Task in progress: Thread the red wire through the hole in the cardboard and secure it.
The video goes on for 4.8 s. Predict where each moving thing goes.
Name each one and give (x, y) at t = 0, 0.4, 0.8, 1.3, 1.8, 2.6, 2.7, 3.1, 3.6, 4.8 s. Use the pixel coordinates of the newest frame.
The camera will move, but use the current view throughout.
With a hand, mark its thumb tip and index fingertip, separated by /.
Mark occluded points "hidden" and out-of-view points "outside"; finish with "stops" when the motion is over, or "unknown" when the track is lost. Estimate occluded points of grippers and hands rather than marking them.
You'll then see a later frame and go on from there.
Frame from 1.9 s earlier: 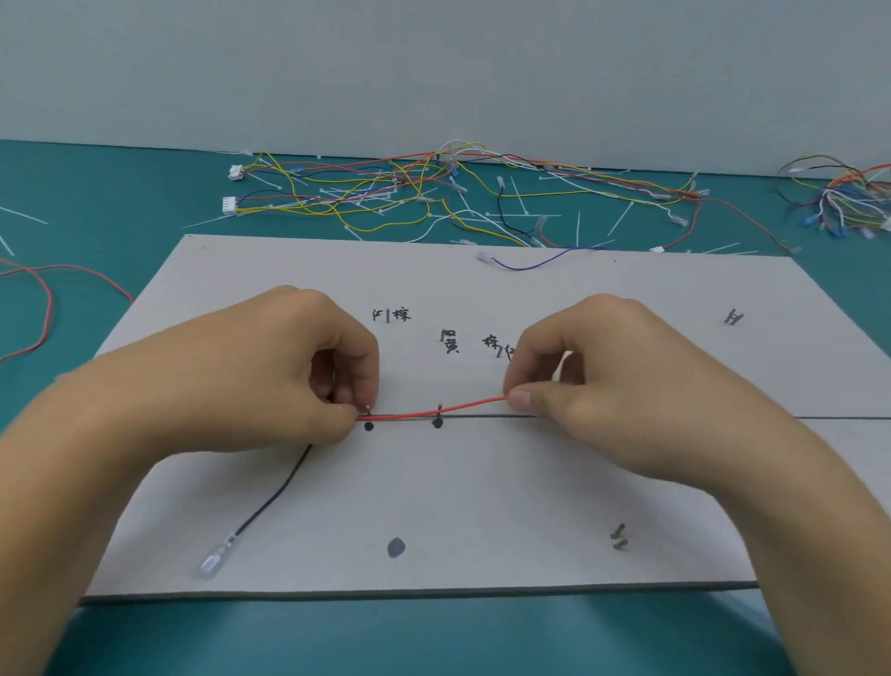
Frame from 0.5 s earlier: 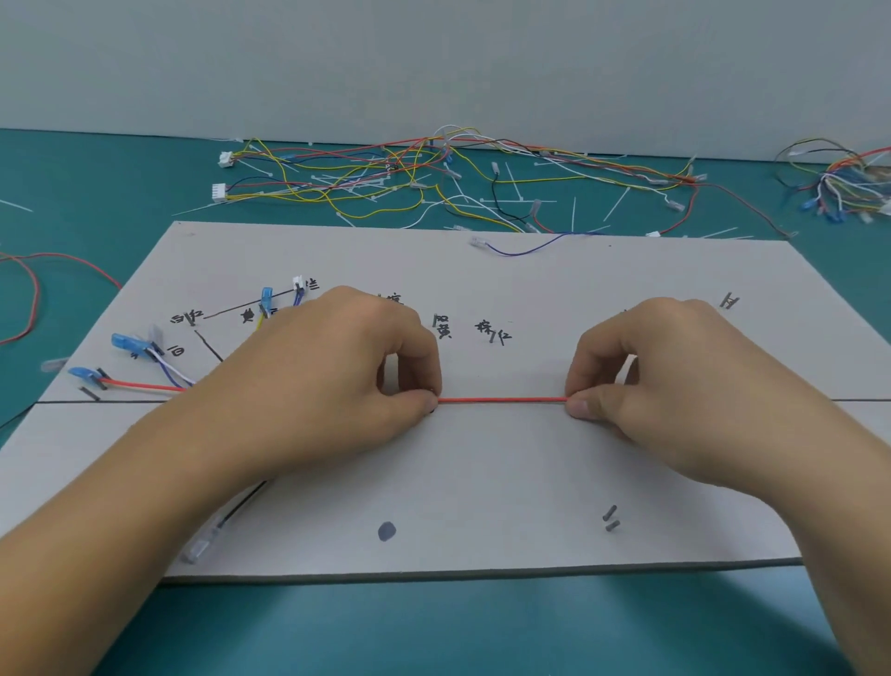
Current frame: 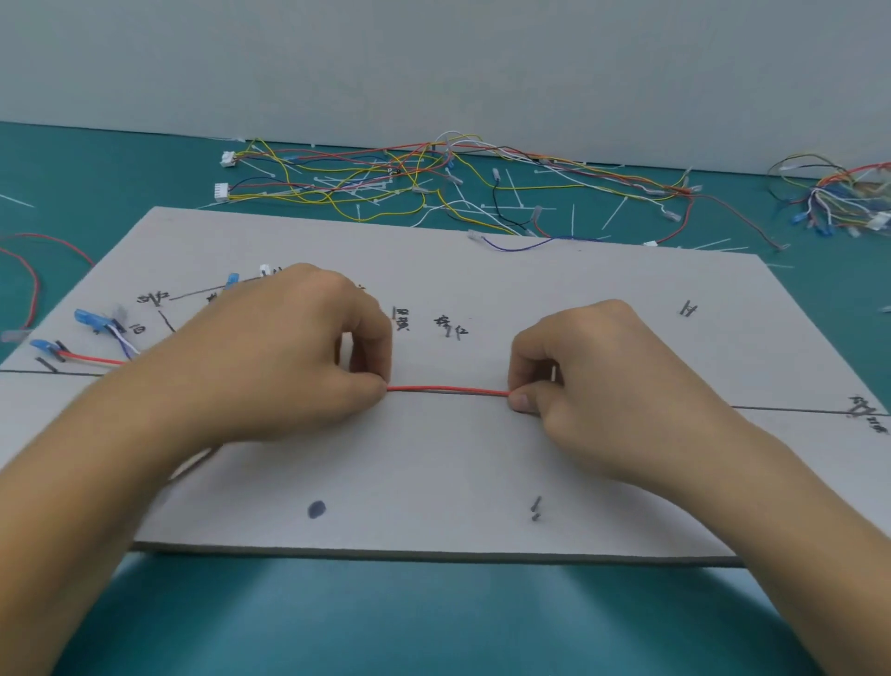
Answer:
red wire with blue and brown terminals: (448, 389) (458, 390) (504, 398) (533, 398) (483, 384) (333, 365) (339, 367) (336, 367) (335, 371) (435, 392)
white marked cardboard: (432, 376) (437, 379) (440, 383) (441, 377) (416, 365) (388, 360) stops
left hand: (375, 380)/(383, 378) (391, 386)/(398, 384) (482, 389)/(476, 398) (509, 390)/(511, 400) (450, 380)/(454, 386) (455, 387)/(541, 400) (458, 389)/(546, 399) (460, 389)/(549, 398) (463, 392)/(548, 403) (441, 357)/(452, 355)
right hand: (517, 394)/(525, 398) (578, 380)/(595, 391) (639, 388)/(641, 394) (631, 401)/(634, 396) (574, 398)/(602, 395) (631, 353)/(666, 347) (637, 336)/(657, 332) (631, 299)/(646, 292) (629, 300)/(617, 300) (556, 352)/(561, 362)

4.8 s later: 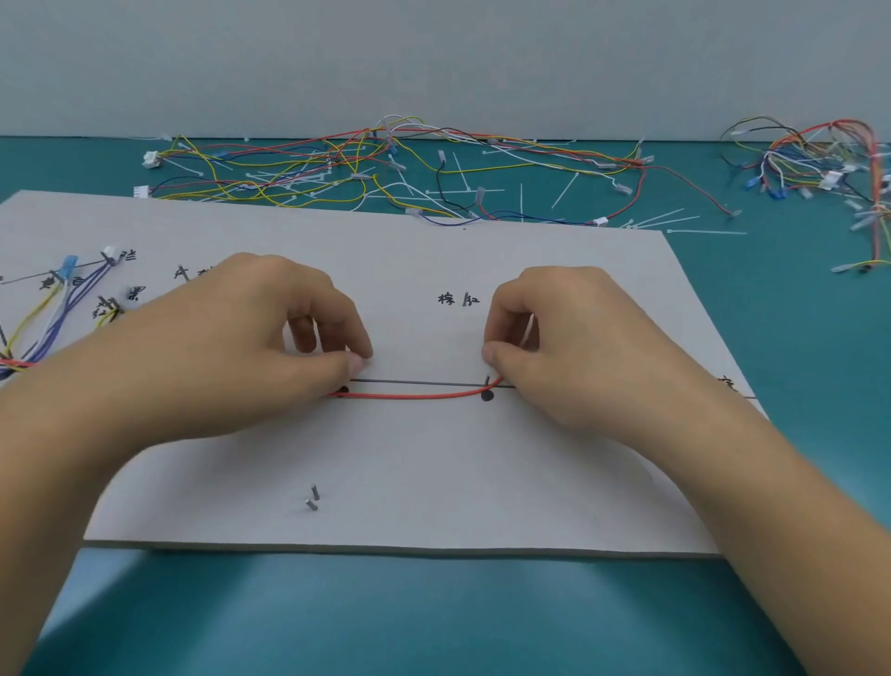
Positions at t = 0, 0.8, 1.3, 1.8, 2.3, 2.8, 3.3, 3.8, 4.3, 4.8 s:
red wire with blue and brown terminals: (355, 396) (380, 396) (390, 404) (386, 406) (381, 405) (473, 399) (484, 402) (486, 403) (493, 417) (489, 418)
white marked cardboard: (313, 365) (338, 367) (390, 376) (397, 376) (399, 376) (445, 373) (456, 375) (463, 376) (471, 384) (465, 387)
left hand: (360, 357)/(377, 354) (366, 384)/(391, 368) (379, 360)/(394, 351) (320, 385)/(331, 368) (299, 385)/(342, 367) (396, 376)/(413, 378) (422, 382)/(413, 390) (418, 377)/(420, 395) (420, 388)/(423, 408) (425, 388)/(426, 404)
right hand: (495, 341)/(499, 351) (532, 342)/(552, 351) (543, 305)/(552, 322) (460, 375)/(474, 386) (473, 377)/(489, 385) (558, 369)/(572, 377) (553, 350)/(550, 352) (568, 344)/(538, 353) (574, 359)/(539, 363) (529, 403)/(533, 375)

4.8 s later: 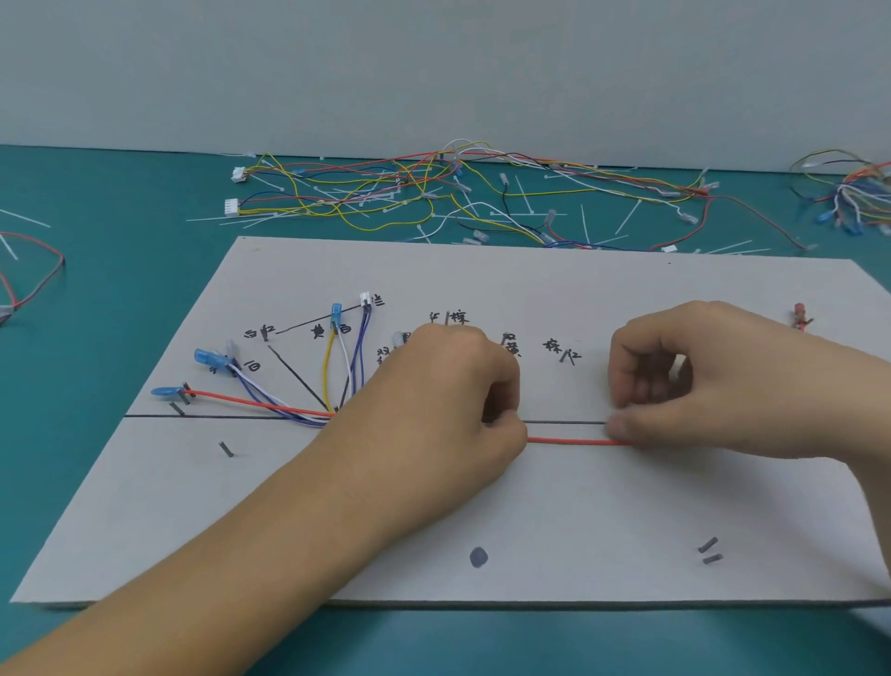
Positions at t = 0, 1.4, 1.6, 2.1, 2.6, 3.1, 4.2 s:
left hand: (506, 407)/(507, 423) (515, 401)/(505, 415) (522, 410)/(507, 413) (515, 407)/(505, 412) (525, 420)/(514, 406) (517, 416)/(514, 407) (357, 312)/(352, 316)
right hand: (608, 430)/(611, 402) (658, 404)/(654, 405) (653, 405)/(655, 406) (630, 384)/(629, 380) (599, 375)/(595, 375) (595, 375)/(584, 374) (591, 373)/(585, 375)

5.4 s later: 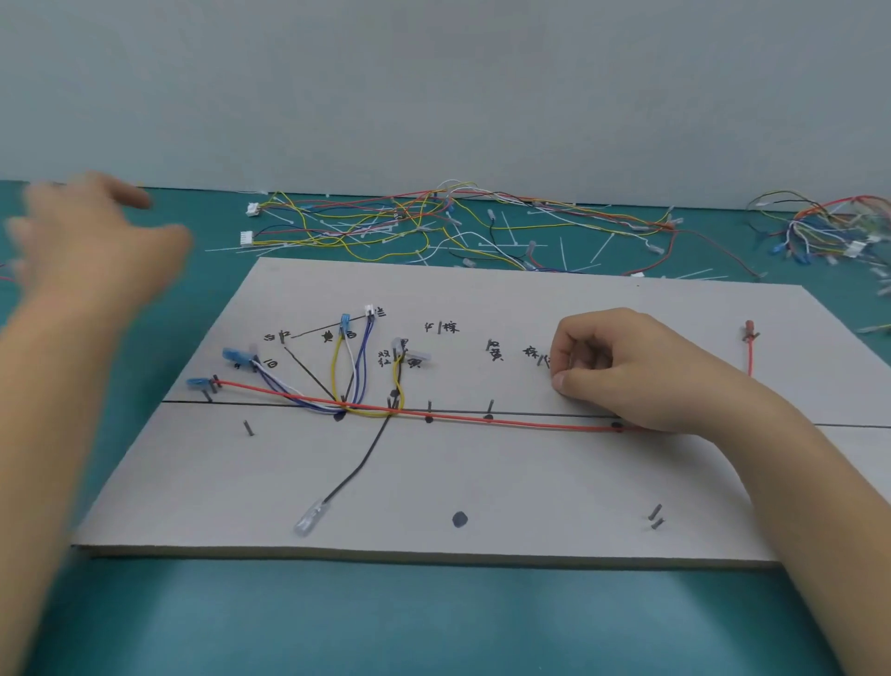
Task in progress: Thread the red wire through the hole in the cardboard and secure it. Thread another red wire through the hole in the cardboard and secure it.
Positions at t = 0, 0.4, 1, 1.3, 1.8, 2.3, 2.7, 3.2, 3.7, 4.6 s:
red wire with brown leads and blue connector: hidden hidden hidden (247, 330) (448, 226) (446, 270) (488, 294) (494, 325) (486, 305) (465, 293)
red wire with black leads: hidden hidden hidden (139, 277) (139, 277) (268, 328) (306, 387) (262, 392) (116, 362) (287, 310)

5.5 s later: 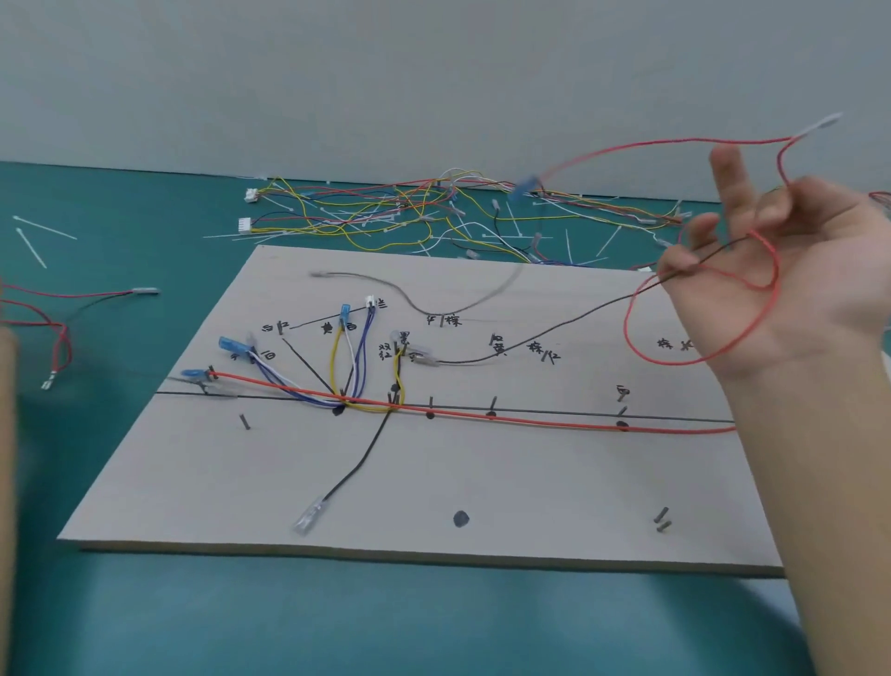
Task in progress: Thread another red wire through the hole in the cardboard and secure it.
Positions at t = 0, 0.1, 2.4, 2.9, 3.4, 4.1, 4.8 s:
red wire with brown leads and blue connector: hidden hidden (596, 285) (575, 298) (582, 297) (574, 312) (564, 329)

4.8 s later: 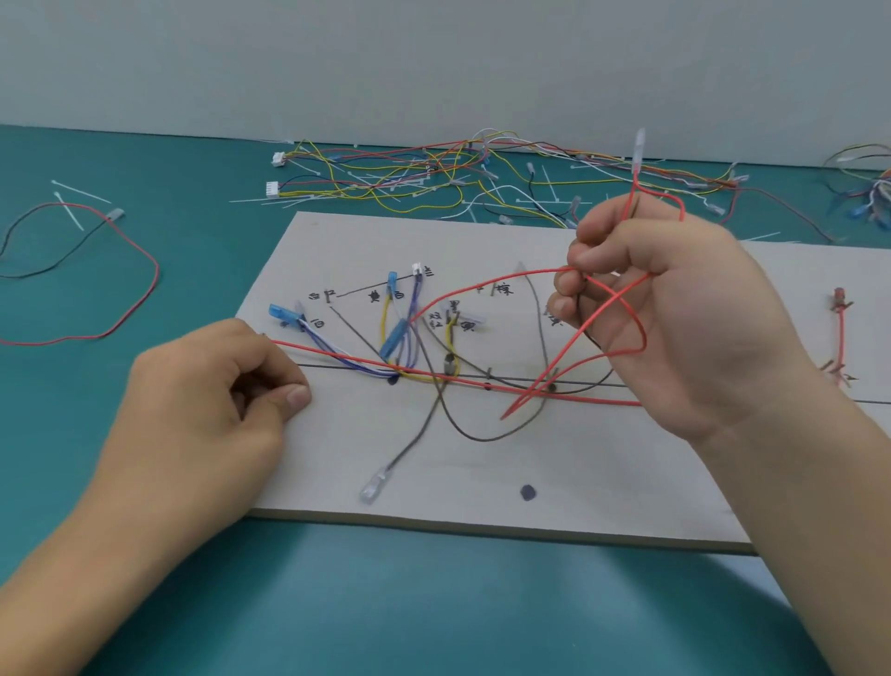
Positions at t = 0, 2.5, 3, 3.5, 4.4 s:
red wire with brown leads and blue connector: (613, 293) hidden hidden (470, 429) (521, 312)

